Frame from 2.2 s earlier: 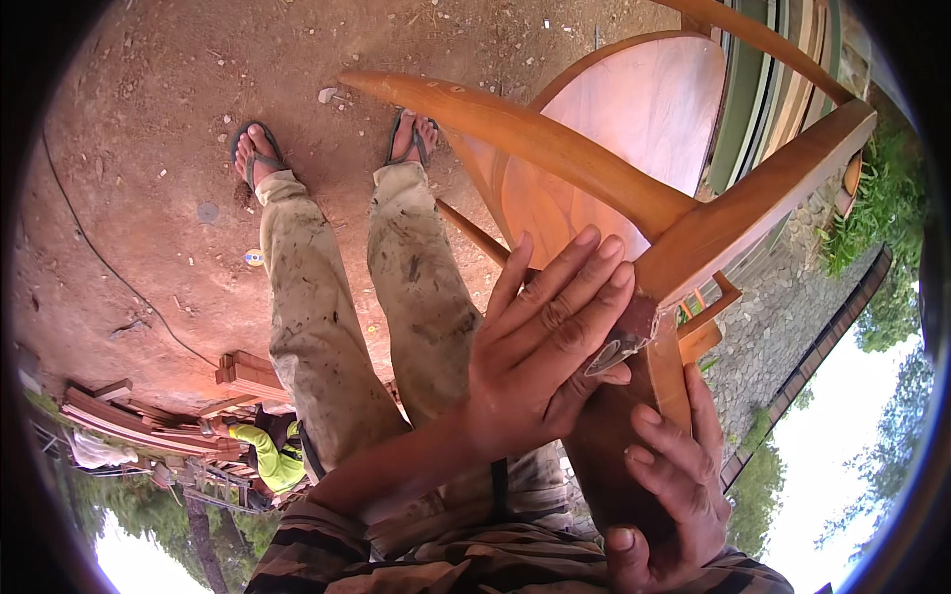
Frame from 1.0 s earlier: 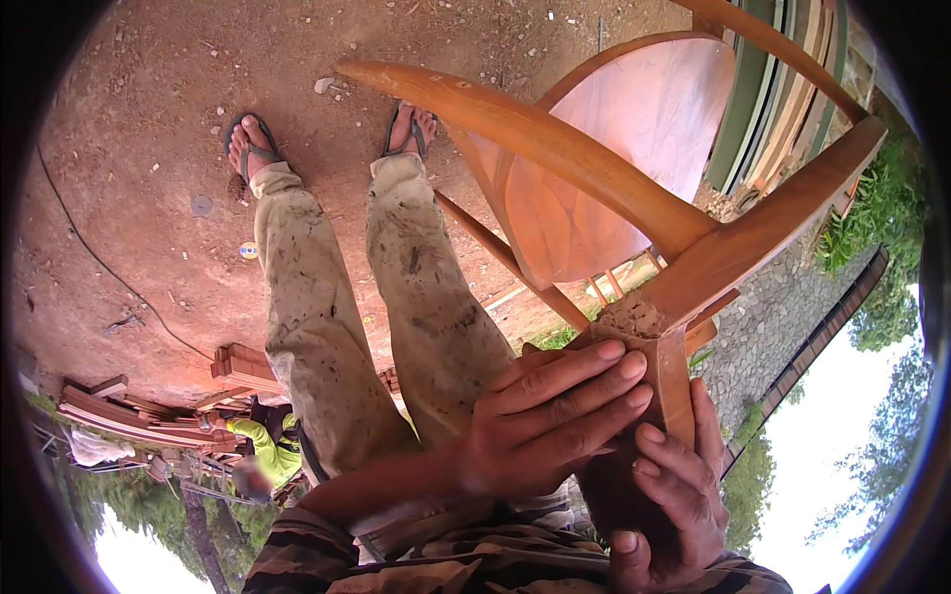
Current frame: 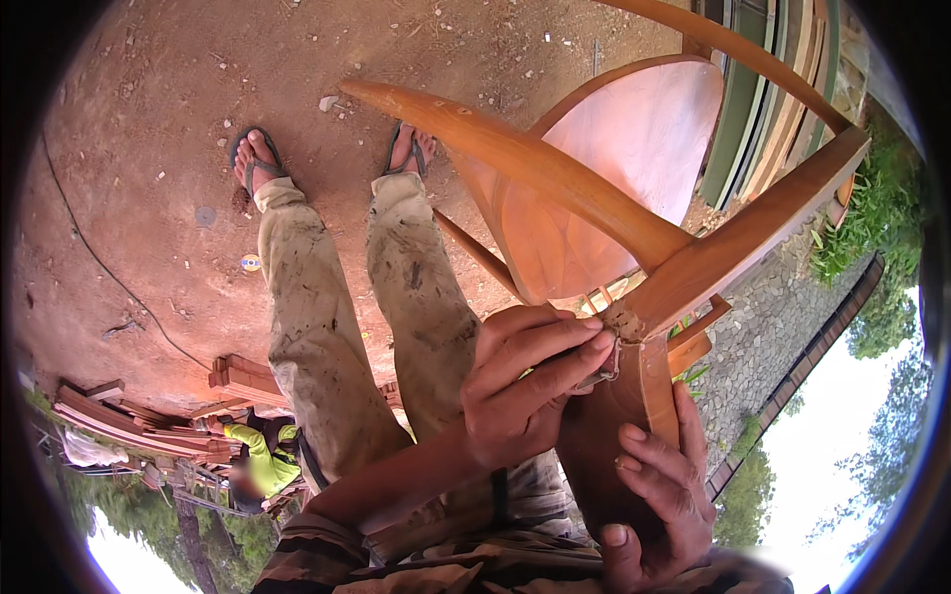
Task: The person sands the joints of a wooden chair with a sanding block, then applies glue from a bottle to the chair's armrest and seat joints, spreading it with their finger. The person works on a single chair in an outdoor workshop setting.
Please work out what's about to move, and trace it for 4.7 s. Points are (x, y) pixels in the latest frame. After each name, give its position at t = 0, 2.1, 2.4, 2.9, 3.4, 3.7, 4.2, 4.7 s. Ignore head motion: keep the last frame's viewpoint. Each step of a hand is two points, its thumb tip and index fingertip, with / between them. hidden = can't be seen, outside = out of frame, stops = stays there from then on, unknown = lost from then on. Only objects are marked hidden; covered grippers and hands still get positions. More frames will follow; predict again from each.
wooden armchair with curved backrest: (632, 238) (614, 239) (613, 242) (671, 257) (747, 395) (716, 369) (626, 281) (608, 256)
folded reddish sandpaper block: (597, 364) (560, 337) (565, 332) (573, 292) (319, 316) (517, 393) (624, 429) (565, 385)
left hand: (590, 365)/(612, 333) (562, 333)/(581, 311) (572, 331)/(591, 306) (559, 312)/(575, 310) (362, 313)/(341, 262) (605, 384)/(554, 256) (678, 322)/(688, 210) (585, 297)/(517, 264)
right hand: (605, 529)/(621, 468) (607, 518)/(625, 454) (608, 526)/(621, 467) (601, 499)/(627, 443) (641, 487)/(673, 433) (619, 508)/(637, 421) (614, 453)/(631, 403) (572, 400)/(569, 383)

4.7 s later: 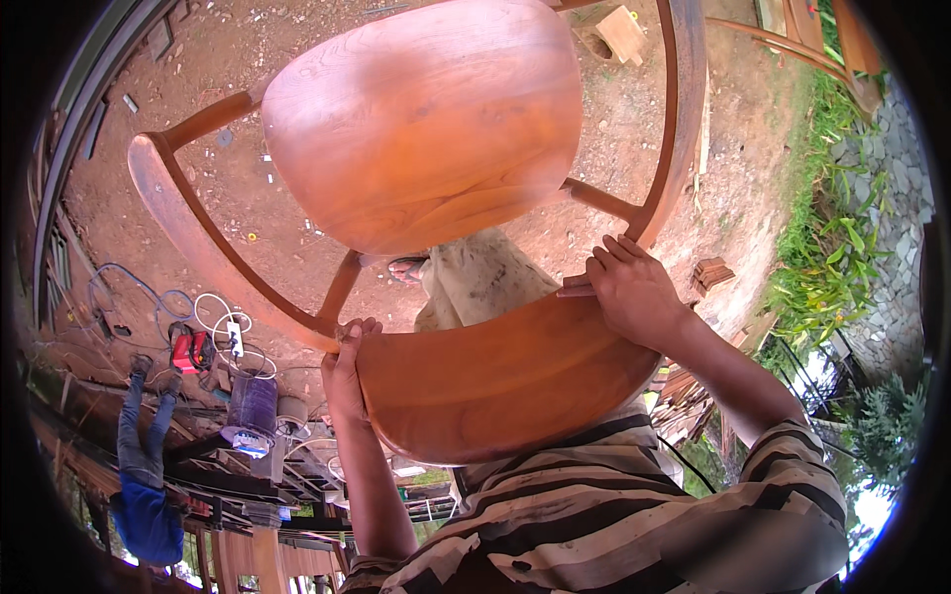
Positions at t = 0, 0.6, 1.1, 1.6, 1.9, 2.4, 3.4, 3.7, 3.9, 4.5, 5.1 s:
wooden armchair with curved backrest: (438, 200) (439, 186) (435, 179) (447, 190) (441, 193) (440, 202) (436, 221) (415, 227) (410, 230) (424, 227) (421, 224)
folded reddish sandpaper block: (578, 285) (568, 324) (560, 306) (569, 287) (592, 280) (590, 271) (377, 299) (376, 279) (372, 285) (382, 294) (383, 313)
left hand: (354, 329)/(361, 321) (341, 355)/(371, 345) (333, 350)/(367, 334) (345, 338)/(360, 341) (342, 339)/(365, 339) (301, 352)/(330, 334) (339, 345)/(360, 342) (343, 349)/(368, 329) (335, 349)/(369, 318) (367, 343)/(378, 331) (343, 349)/(356, 353)
right hand: (604, 292)/(597, 272) (583, 326)/(577, 302) (570, 312)/(569, 298) (576, 294)/(577, 284) (584, 281)/(578, 270) (581, 273)/(575, 257) (390, 300)/(374, 287) (386, 279)/(366, 268) (384, 286)/(364, 275) (386, 300)/(371, 284) (394, 317)/(374, 299)

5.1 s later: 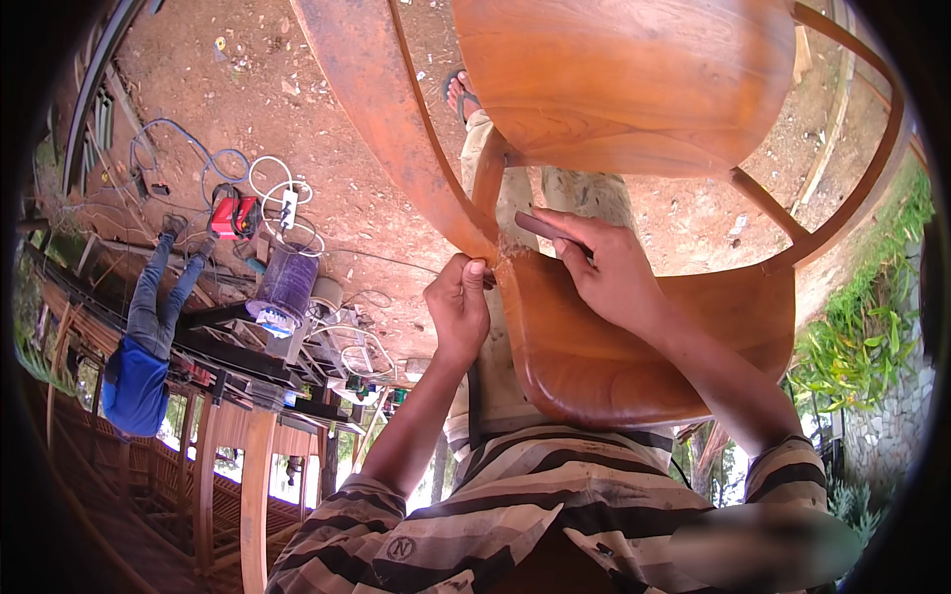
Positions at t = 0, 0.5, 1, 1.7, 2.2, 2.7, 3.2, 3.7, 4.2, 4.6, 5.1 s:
wooden armchair with curved backrest: (617, 148) (614, 150) (611, 145) (611, 150) (616, 155) (616, 152) (614, 134) (672, 96) (651, 107) (653, 103) (639, 93)
folded reddish sandpaper block: (550, 232) (493, 223) (480, 187) (523, 202) (544, 222) (542, 256) (524, 270) (531, 274) (568, 224) (395, 37) (411, 55)
left hand: (476, 258)/(483, 266) (453, 211)/(424, 165) (409, 139)/(456, 119) (459, 185)/(423, 152) (468, 199)/(444, 192) (484, 220)/(441, 189) (474, 207)/(447, 182) outside (384, 3)/outside (440, 148)/(456, 120) (444, 157)/(453, 122)
right hand: (562, 241)/(542, 212) (512, 284)/(500, 220) (488, 284)/(491, 202) (550, 231)/(532, 174) (575, 256)/(550, 202) (556, 282)/(537, 225) (525, 299)/(522, 228) (530, 312)/(533, 240) (574, 246)/(555, 193) (438, 120)/(370, 41) (471, 118)/(372, 47)

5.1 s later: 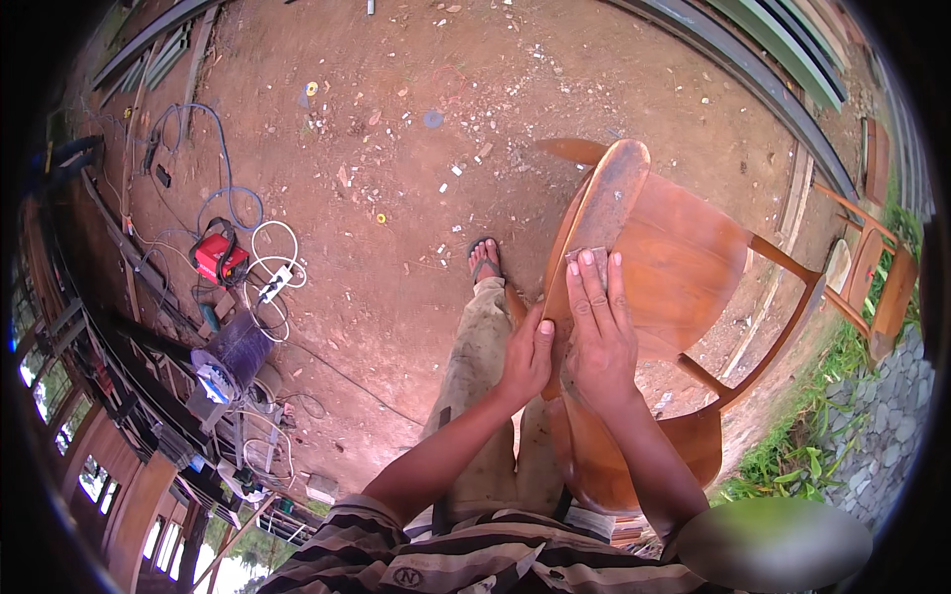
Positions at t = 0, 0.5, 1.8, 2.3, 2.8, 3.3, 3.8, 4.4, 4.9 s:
wooden armchair with curved backrest: (666, 312) (674, 327) (683, 324) (629, 328) (623, 331) (655, 331) (612, 325) (600, 323) (676, 344)
folded reddish sandpaper block: (587, 263) (603, 165) (592, 316) (583, 412) (565, 388) (776, 348) (759, 373) (740, 397) hidden
left hand: (549, 321)/(548, 298) (589, 238)/(564, 174) (619, 172)/(603, 112) (541, 350)/(532, 318) (535, 386)/(518, 340) (565, 282)/(553, 232) (596, 87)/(564, 74) (594, 90)/(549, 96) (600, 90)/(561, 100)
right hand: (594, 308)/(581, 252) (620, 218)/(619, 166) (594, 339)/(604, 305) (588, 440)/(587, 407) (575, 417)/(572, 383) (763, 377)/(776, 348) (803, 275)/(816, 253) (731, 399)/(747, 383) (705, 413)/(697, 400)

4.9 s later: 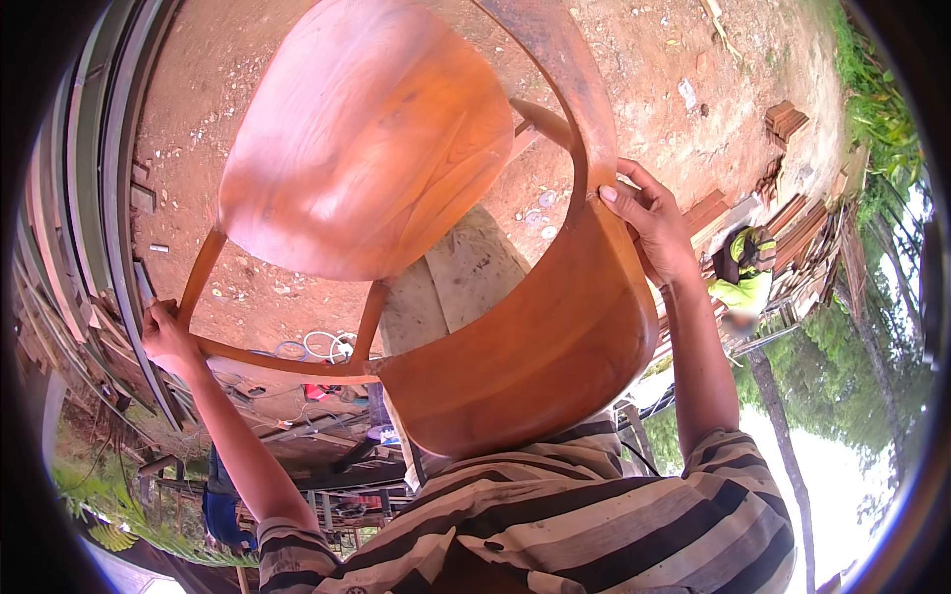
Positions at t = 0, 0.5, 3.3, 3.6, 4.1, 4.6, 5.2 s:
wooden armchair with curved backrest: (409, 215) (403, 215) (405, 246) (409, 242) (353, 295) (335, 306) (330, 303)
folded reddish sandpaper block: hidden hidden hidden (397, 320) (383, 338) (369, 361) (371, 363)
left hand: (152, 299)/(169, 301) (154, 303)/(170, 301) (369, 353)/(392, 352) (386, 343)/(400, 338) (321, 369)/(327, 344) (287, 365)/(311, 325) (288, 365)/(314, 325)
right hand: (603, 194)/(600, 164) (620, 178)/(619, 150) unknown

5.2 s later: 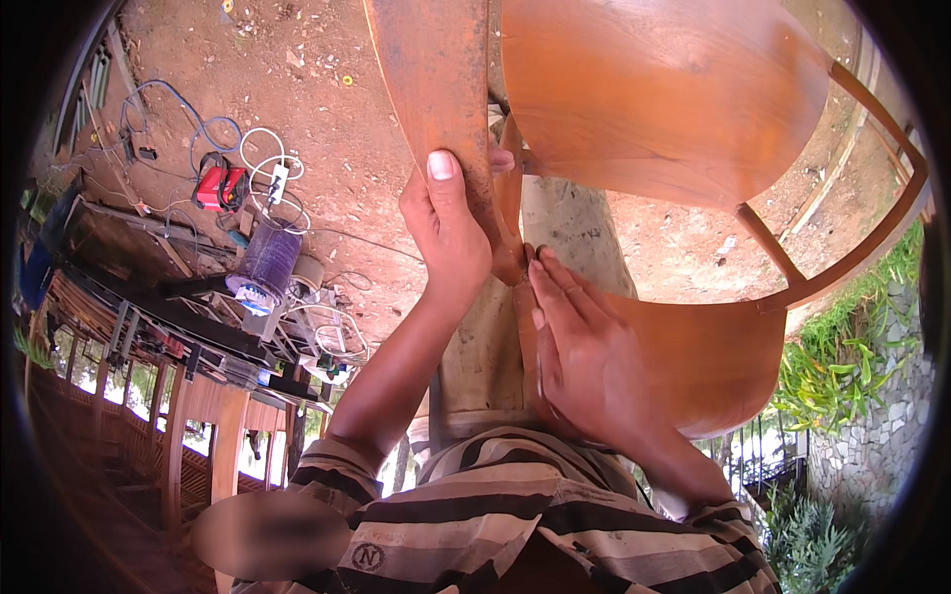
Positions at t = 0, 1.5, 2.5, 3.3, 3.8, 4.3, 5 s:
wooden armchair with curved backrest: (651, 175) (650, 184) (650, 181) (704, 158) (754, 165) hidden hidden
folded reddish sandpaper block: (530, 257) (539, 242) (554, 262) (778, 231) (851, 223) (878, 246) hidden
left hand: (421, 149)/(482, 135) (424, 140)/(488, 129) (480, 252)/(487, 211) (439, 217)/(458, 197) (398, 65)/(444, 116) unknown
right hand: (551, 297)/(546, 254) (566, 282)/(550, 256) (587, 289)/(572, 252) (859, 277)/(873, 251) (876, 246)/(849, 219) (892, 277)/(879, 235) (892, 218)/(882, 201)

